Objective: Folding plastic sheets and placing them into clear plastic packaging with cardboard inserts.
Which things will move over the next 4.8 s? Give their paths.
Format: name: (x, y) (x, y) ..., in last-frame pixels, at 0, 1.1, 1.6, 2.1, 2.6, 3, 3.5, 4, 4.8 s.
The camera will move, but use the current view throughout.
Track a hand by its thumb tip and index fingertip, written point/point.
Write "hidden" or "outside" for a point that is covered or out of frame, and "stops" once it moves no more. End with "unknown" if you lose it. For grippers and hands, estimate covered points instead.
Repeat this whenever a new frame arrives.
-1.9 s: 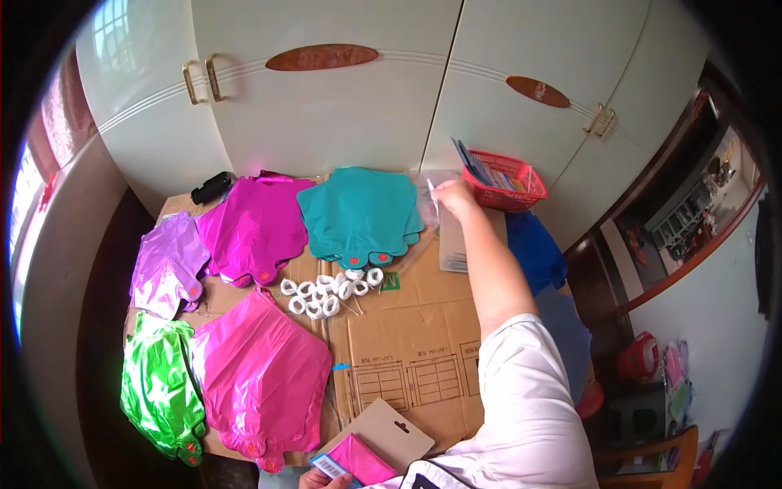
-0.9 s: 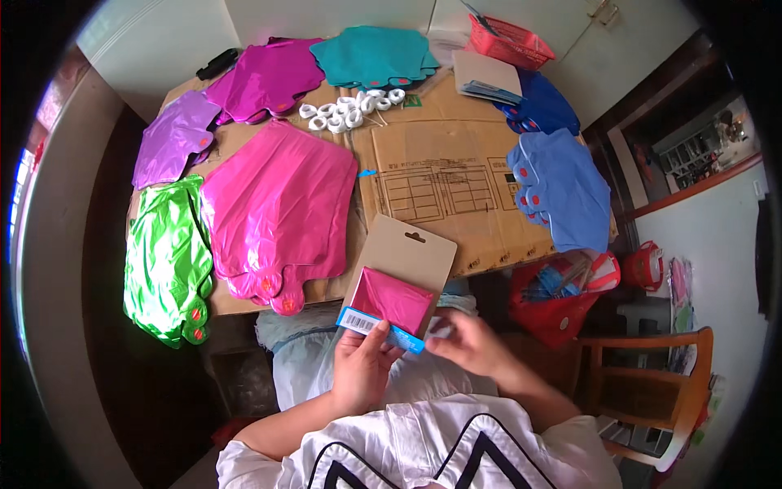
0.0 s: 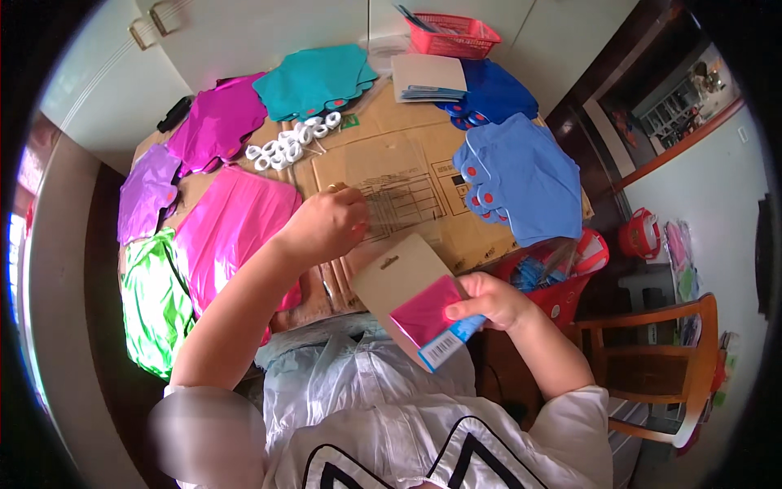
cardboard insert with folded pink foil sheets: (418, 301) (401, 309) (393, 319) (384, 326) (382, 320) (377, 312) (379, 311) (375, 299) (378, 279)
clear plastic packaging bag: (389, 208) (377, 232) (371, 245) (367, 261) (363, 257) (360, 249) (368, 265) (369, 277) (375, 268)
left hand: (360, 227)/(361, 218) (357, 315)/(366, 293) (341, 318)/(357, 300) (356, 317)/(365, 299) (366, 311)/(365, 301) (344, 331)/(358, 307) (356, 326)/(369, 318) (358, 309)/(372, 306) (381, 323)/(393, 314)
right hand: (449, 314)/(436, 304) (416, 321)/(422, 289) (411, 334)/(415, 306) (399, 340)/(398, 327) (389, 339)/(387, 321) (390, 328)/(385, 314) (398, 325)/(396, 316) (407, 344)/(399, 327) (399, 330)/(387, 308)

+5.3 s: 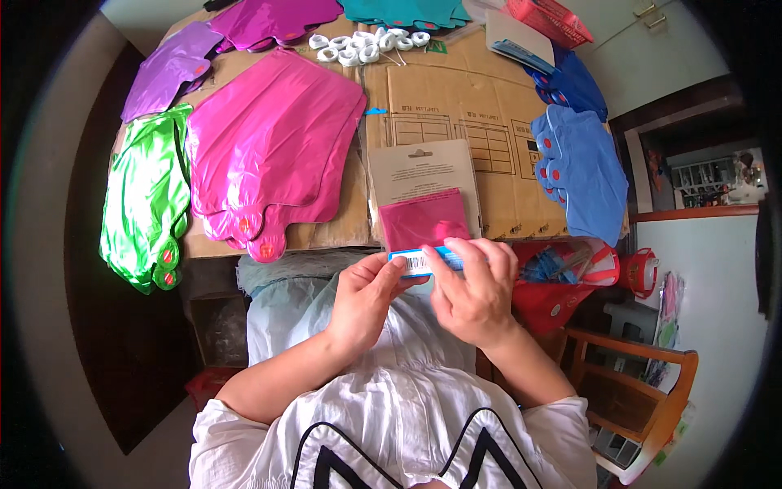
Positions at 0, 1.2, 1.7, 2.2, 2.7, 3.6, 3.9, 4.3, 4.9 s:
cardboard insert with folded pink foil sheets: (424, 208) (429, 211) (427, 207) (427, 208) (408, 216) (455, 302) (460, 317) (405, 225) (407, 164)
clear plastic packaging bag: (423, 196) (429, 209) (427, 207) (427, 208) (408, 216) (455, 302) (460, 317) (405, 225) (407, 164)
left hand: (398, 258)/(414, 257) (401, 271)/(405, 265) (399, 267)/(401, 279) (420, 212)/(422, 192) (381, 169)/(375, 117) (436, 383)/(489, 245) (463, 384)/(490, 236) (405, 221)/(403, 203) (438, 249)/(448, 190)
right hand: (445, 278)/(435, 249) (463, 267)/(445, 280) (457, 262)/(441, 267) (449, 268)/(436, 264) (458, 269)/(444, 270) (443, 297)/(444, 281) (441, 303)/(442, 287) (426, 290)/(421, 281) (435, 253)/(423, 252)

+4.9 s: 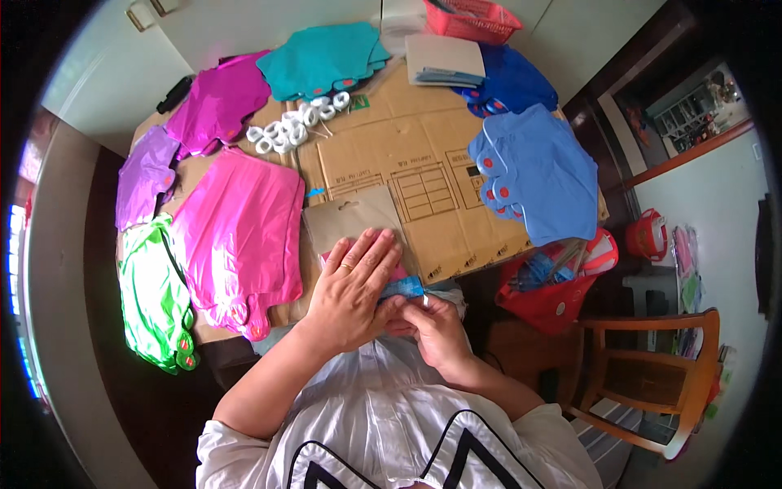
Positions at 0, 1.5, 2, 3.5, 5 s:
cardboard insert with folded pink foil sheets: (357, 230) (362, 233) (367, 236) (382, 233) (380, 242)
clear plastic packaging bag: (357, 230) (362, 233) (367, 236) (382, 233) (380, 242)
thin white straw: hidden (381, 89) (449, 301) (415, 219) (417, 228)
left hand: (399, 300)/(396, 245) (379, 297)/(382, 281) (386, 287)/(386, 278) (378, 295)/(407, 277) (359, 293)/(353, 285)
right hand: (404, 300)/(393, 302) (413, 111)/(409, 99) (472, 314)/(473, 304) (456, 277)/(457, 268) (429, 276)/(447, 276)

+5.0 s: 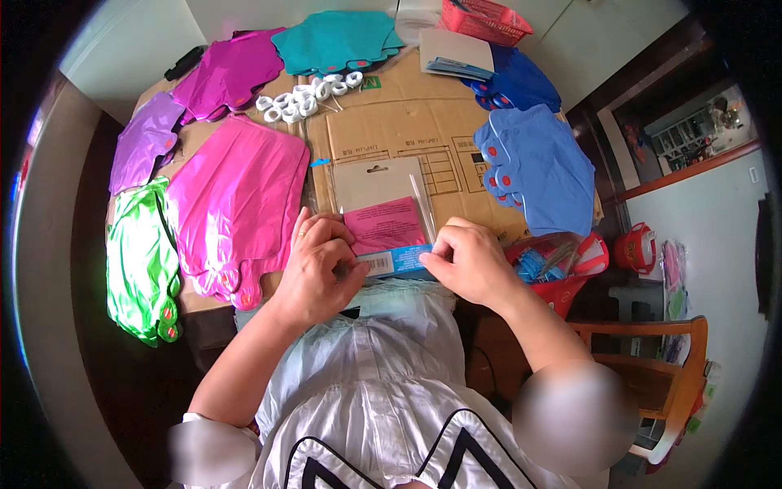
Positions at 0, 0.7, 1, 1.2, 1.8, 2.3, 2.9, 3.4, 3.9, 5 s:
cardboard insert with folded pink foil sheets: (381, 218) (395, 237) (603, 283) (559, 257) hidden hidden hidden hidden hidden hidden
clear plastic packaging bag: (381, 218) (395, 237) (603, 283) (559, 257) hidden hidden hidden hidden hidden hidden
thin white straw: (420, 205) (434, 239) hidden hidden hidden hidden hidden hidden hidden hidden
pink foil sheet: hidden hidden hidden hidden (230, 202) (214, 194) (212, 182) outside (356, 160) (224, 189)
left hand: (357, 269)/(351, 258) (390, 311)/(421, 283) (357, 299)/(375, 286) (359, 328)/(380, 320) (232, 302)/(225, 274) (222, 298)/(225, 279) (226, 233)/(220, 213) (239, 252)/(223, 212) (187, 266)/(175, 243) (172, 325)/(168, 312)
right hand: (428, 256)/(446, 257) (452, 288)/(449, 286) (581, 303)/(576, 296) (551, 265)/(548, 269) (489, 272)/(494, 275) (259, 248)/(248, 242) (240, 244)/(240, 225) (452, 6)/(446, 8) (404, 248)/(380, 195) (341, 171)/(333, 162)

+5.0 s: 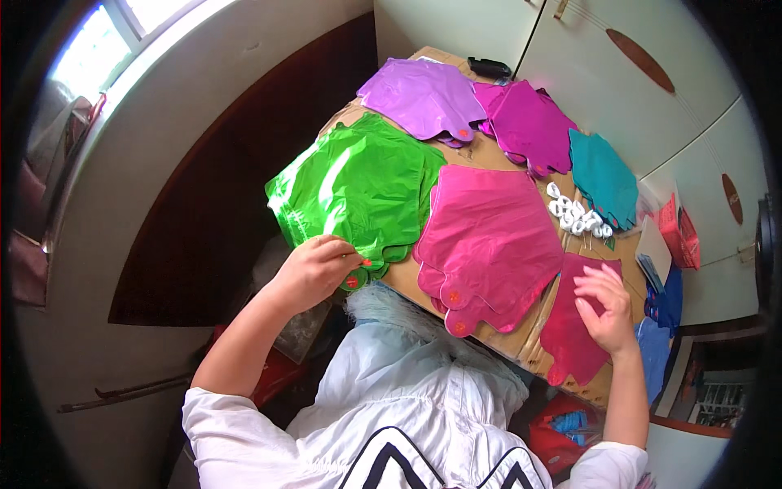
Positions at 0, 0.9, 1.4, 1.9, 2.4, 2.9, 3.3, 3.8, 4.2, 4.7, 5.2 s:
green foil sheet: (354, 193) (346, 180) (529, 22) (440, 64) (432, 84) (533, 85) (614, 101) (527, 112) (529, 106) (535, 97) hidden
light purple foil sheet: (422, 100) (422, 100) (422, 100) (422, 100) (383, 88) (442, 47) (595, 45) (487, 88) (488, 86) hidden hidden
magenta foil sheet: (528, 125) (528, 125) (528, 125) (528, 125) (528, 125) (528, 125) (528, 125) (533, 149) (532, 153) (526, 122) (690, 142)
left hand: (349, 271)/(360, 259) (351, 248)/(364, 232) (349, 231)/(341, 208) (447, 151)/(459, 138) (443, 126)/(441, 126) (447, 129)/(446, 115) (491, 150)/(499, 139) (525, 164)/(529, 160) (530, 149)/(528, 145) (524, 159)/(539, 151) (559, 167)/(566, 159)
right hand: (581, 301)/(582, 292) (379, 217)/(385, 224) (600, 27)/(604, 25) (462, 106)/(458, 97) (460, 124)/(453, 124) (486, 56)/(487, 62) (639, 45)/(639, 49) (544, 151)/(539, 146) (544, 149)/(536, 149) (555, 123)/(554, 121) (719, 157)/(718, 164)

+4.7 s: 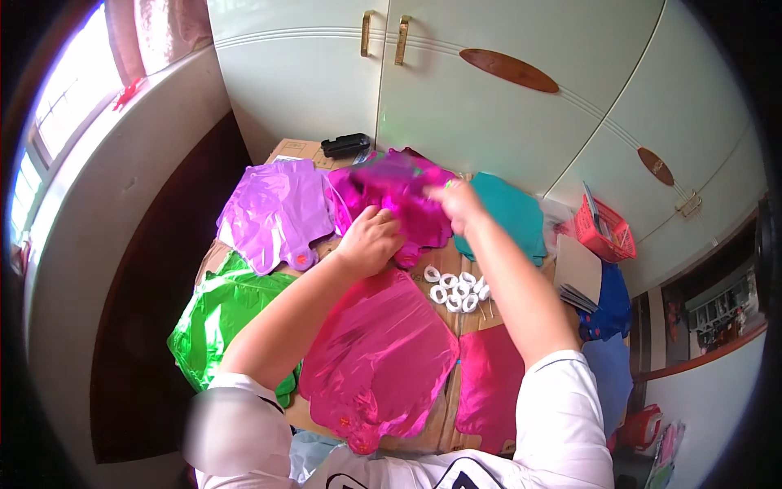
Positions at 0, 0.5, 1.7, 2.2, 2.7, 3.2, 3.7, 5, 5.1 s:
green foil sheet: (393, 169) hidden (495, 206) (608, 243) (685, 279) (653, 283) (618, 287) (681, 331) (685, 334)
magenta foil sheet: (393, 196) (588, 135) (504, 236) (576, 237) hidden hidden hidden (717, 334) hidden
teal foil sheet: (508, 214) (508, 214) (488, 254) (584, 176) (679, 301) (641, 291) (590, 264) (706, 300) (668, 319)
dark blue foil sheet: (610, 302) (610, 302) (610, 302) (610, 302) (610, 302) (610, 302) (593, 307) (695, 338) (664, 340)
left hand: (394, 246)/(409, 231) (432, 243)/(439, 231) (489, 243)/(485, 237) (487, 262)/(487, 241) (564, 302)/(589, 287) (573, 297)/(581, 290) (574, 311)/(574, 309) (583, 316)/(592, 310) (565, 361)/(577, 360)
right hand: (422, 188)/(420, 186) (626, 138)/(628, 145) (502, 245)/(494, 233) (623, 198)/(623, 197) (687, 311)/(688, 308) (656, 306)/(656, 310) (609, 308)/(609, 310) (708, 341)/(714, 334) (666, 381)/(672, 367)

